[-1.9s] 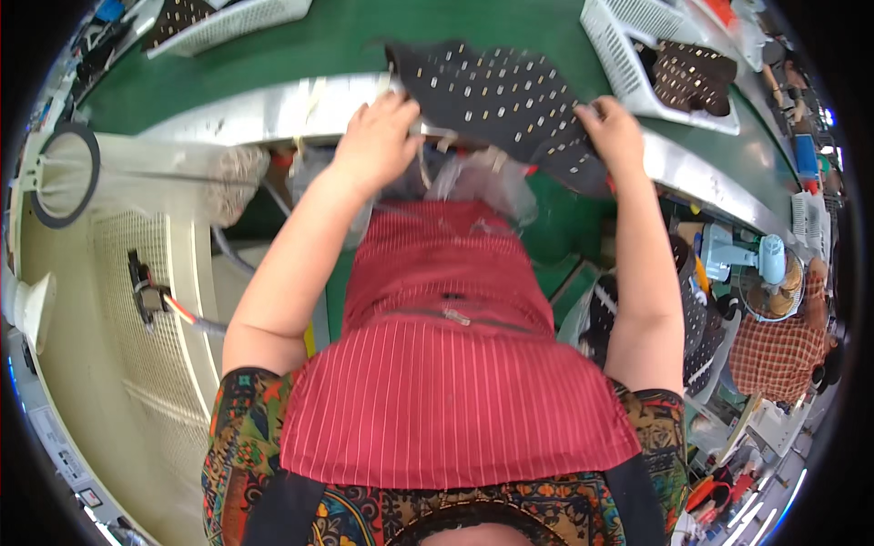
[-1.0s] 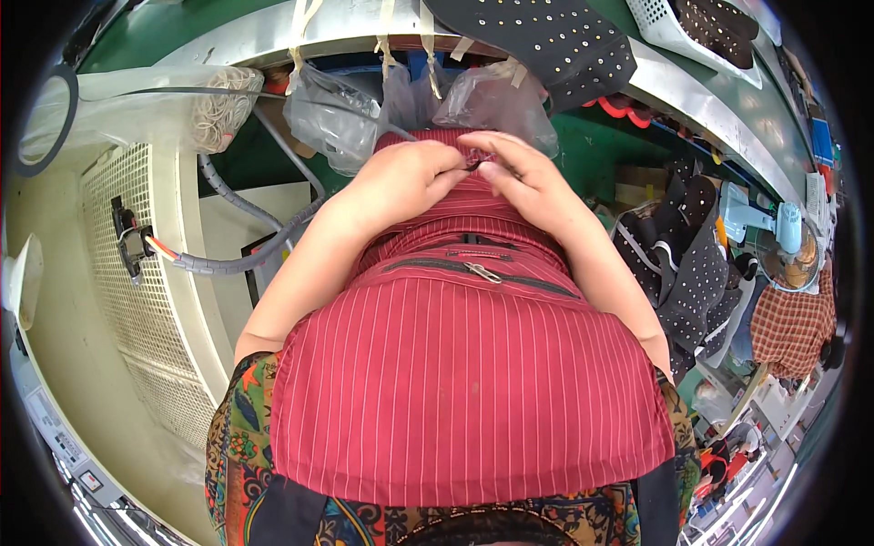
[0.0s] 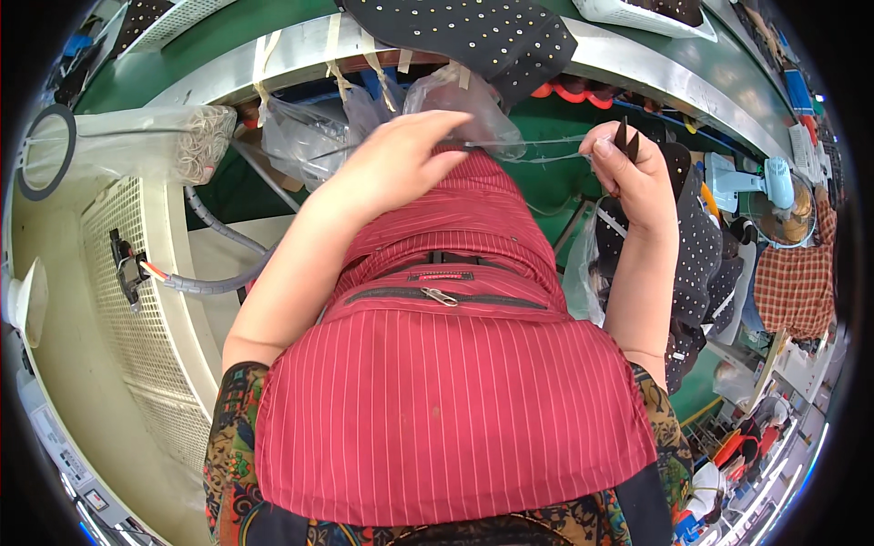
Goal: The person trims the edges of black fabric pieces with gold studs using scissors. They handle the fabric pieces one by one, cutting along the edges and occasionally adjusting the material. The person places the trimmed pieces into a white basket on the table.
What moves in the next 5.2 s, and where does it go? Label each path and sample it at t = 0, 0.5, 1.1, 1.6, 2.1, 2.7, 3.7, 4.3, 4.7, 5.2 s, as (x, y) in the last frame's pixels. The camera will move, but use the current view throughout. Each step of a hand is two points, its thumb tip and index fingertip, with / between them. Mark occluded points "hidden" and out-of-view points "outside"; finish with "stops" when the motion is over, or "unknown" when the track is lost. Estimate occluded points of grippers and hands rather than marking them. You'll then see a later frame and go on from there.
small black thread scissors: (624, 147) (695, 178) (718, 219) hidden hidden (567, 165) (584, 117) (549, 37) outside (503, 11)
long thin black tape strip: (457, 145) (473, 165) (467, 187) (238, 121) (173, 253) (462, 177) (502, 123) outside outside outside
left hand: (455, 152)/(457, 119) (460, 147)/(451, 148) (509, 178)/(473, 209) (109, 139)/(122, 122) unknown
right hand: (598, 139)/(586, 148) (675, 166)/(653, 181) (676, 233)/(656, 227) (580, 181)/(580, 183) (574, 186)/(579, 184) (582, 176)/(583, 172) (557, 95)/(535, 94) (524, 42)/(511, 50) outside/(466, 15) (479, 14)/(468, 28)

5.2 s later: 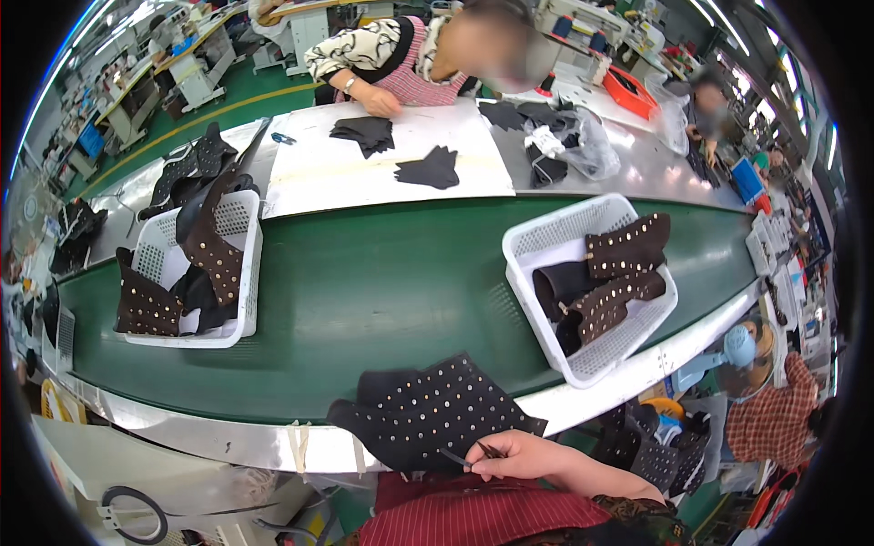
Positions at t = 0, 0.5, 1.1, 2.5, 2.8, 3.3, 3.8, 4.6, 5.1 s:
small black thread scissors: (492, 452) (534, 503) outside hidden hidden (532, 537) (530, 528) (548, 534) (559, 544)
long thin black tape strip: (452, 457) (429, 489) outside (460, 526) (468, 532) outside (375, 545) (453, 495) (464, 532)
left hand: (383, 483)/(382, 485) (361, 489)/(358, 478) outside/(489, 510) (449, 544)/(448, 537) (448, 543)/(447, 534) (168, 492)/(154, 486) (223, 474)/(226, 470) (355, 508)/(343, 506) (401, 515)/(391, 506)
right hand: (475, 469)/(466, 470) (503, 524)/(499, 522) outside (459, 542)/(455, 529) (492, 535)/(491, 529) (506, 545)/(510, 540) (503, 534)/(506, 536) (524, 544)/(521, 543) outside

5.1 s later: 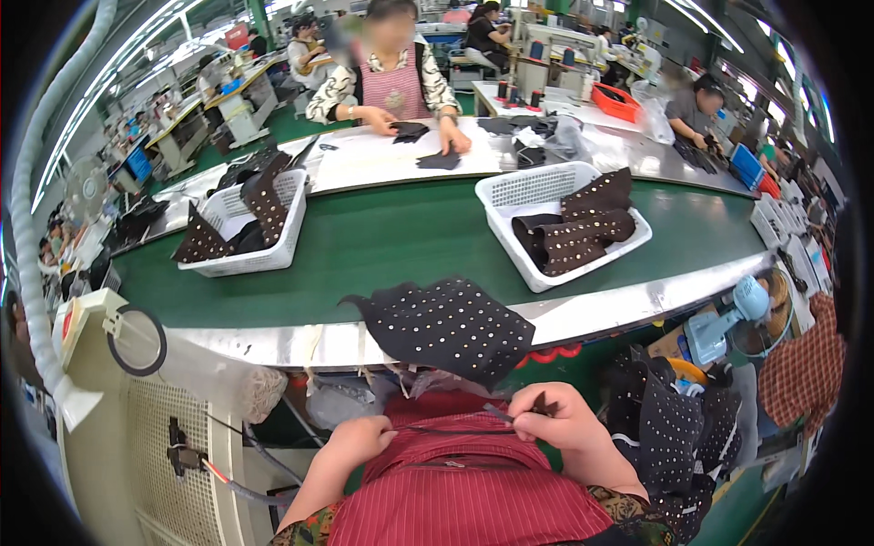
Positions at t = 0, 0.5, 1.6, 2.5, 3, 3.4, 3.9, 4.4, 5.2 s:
black fabric piece with gold studs: (448, 326) (448, 326) (442, 328) (441, 329) (450, 338) (460, 351) (470, 361) (475, 364) (473, 368)
small black thread scissors: (542, 407) (598, 400) (592, 433) (581, 436) (570, 421) (522, 331) (519, 326) (511, 326) (517, 324)
long thin black tape strip: (451, 431) (460, 433) (468, 445) (468, 445) (465, 461) (497, 396) (481, 352) stops
left hand: (395, 436)/(387, 431) (410, 405)/(415, 391) (455, 386)/(475, 349) (453, 380)/(475, 350) (471, 392)/(496, 367) (498, 413)/(514, 393) (457, 345)/(464, 316) (460, 362)/(456, 326) (473, 364)/(471, 327)
right hand: (516, 421)/(515, 423) (573, 418)/(563, 418) (570, 470)/(561, 463) (560, 471)/(550, 468) (552, 457)/(540, 450) (505, 329)/(501, 333) (505, 322)/(500, 327) (496, 330)/(492, 331) (505, 325)/(502, 328)

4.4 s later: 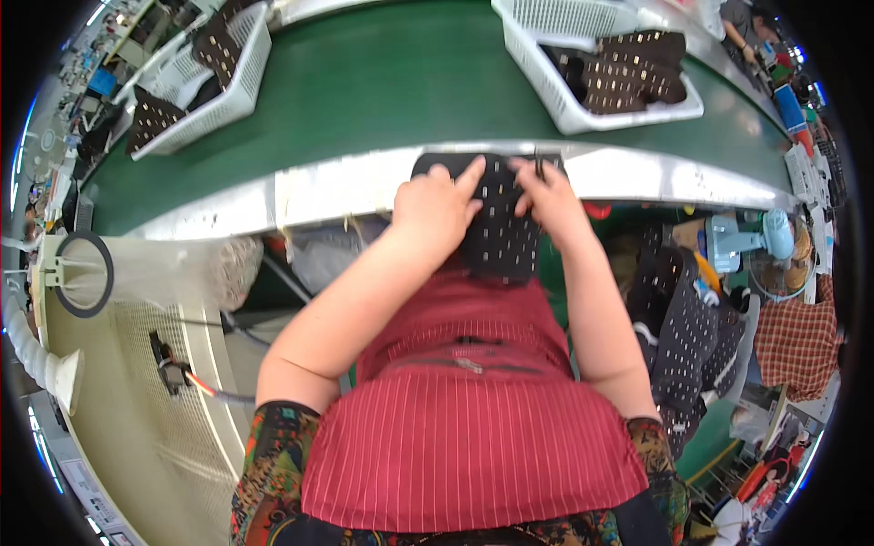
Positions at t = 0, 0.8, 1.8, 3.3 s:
left hand: (474, 208)/(470, 161) (489, 211)/(489, 165) unknown

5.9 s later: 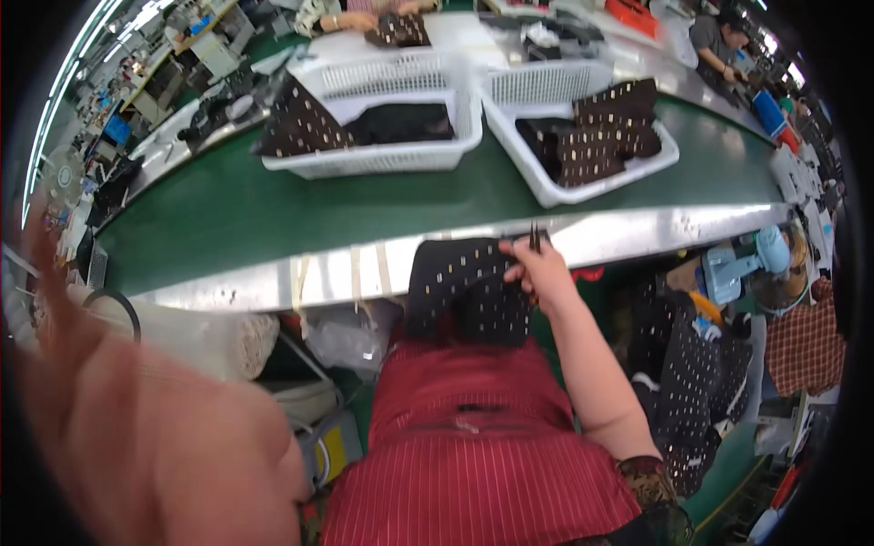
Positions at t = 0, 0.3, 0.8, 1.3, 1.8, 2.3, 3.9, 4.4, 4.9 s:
black fabric piece with gold studs: (471, 284) (491, 288) (484, 286) (485, 283) (474, 293) (472, 294) (477, 287) (480, 287) (489, 293)
small black thread scissors: (534, 243) (537, 242) (538, 244) (662, 294) (448, 244) (452, 242) (506, 241) (496, 241) (495, 236)
long thin black tape strip: hidden (498, 271) (491, 281) (548, 322) (443, 266) (434, 258) (461, 257) (466, 255) (468, 256)
right hand: (520, 245)/(515, 250) (521, 241)/(515, 246) (521, 245)/(517, 249) (609, 291)/(602, 290) (442, 256)/(448, 260) (446, 254)/(452, 256) (492, 253)/(502, 255) (491, 248)/(502, 249) (492, 248)/(501, 247)

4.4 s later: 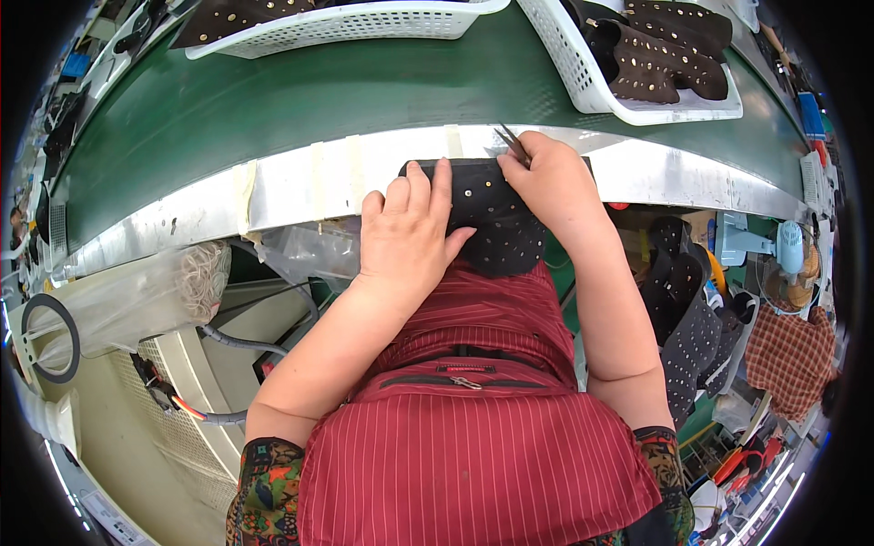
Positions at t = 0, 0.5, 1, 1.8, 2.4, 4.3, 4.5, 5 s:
black fabric piece with gold studs: (489, 207) (497, 213) (501, 218) (503, 227) (509, 223) (509, 211) (515, 210) (520, 207)
small black thread scissors: (516, 147) (515, 140) (504, 140) (503, 135) (513, 139) (560, 202) (602, 176) (588, 154)
long thin black tape strip: (472, 161) (475, 161) hidden hidden hidden (551, 261) (544, 164) (541, 161)
left hand: (458, 230)/(440, 162) (448, 212)/(486, 157) (452, 193)/(480, 160) (484, 207)/(479, 175) (492, 203)/(496, 186) (477, 198)/(494, 178) (478, 199)/(491, 182) (506, 207)/(514, 165)
right hand: (509, 157)/(522, 158) (510, 157)/(520, 155) (496, 153)/(509, 151) (497, 148)/(504, 144) (500, 142)/(507, 149) (549, 219)/(549, 232) (578, 185)/(583, 189) (572, 161)/(580, 163)

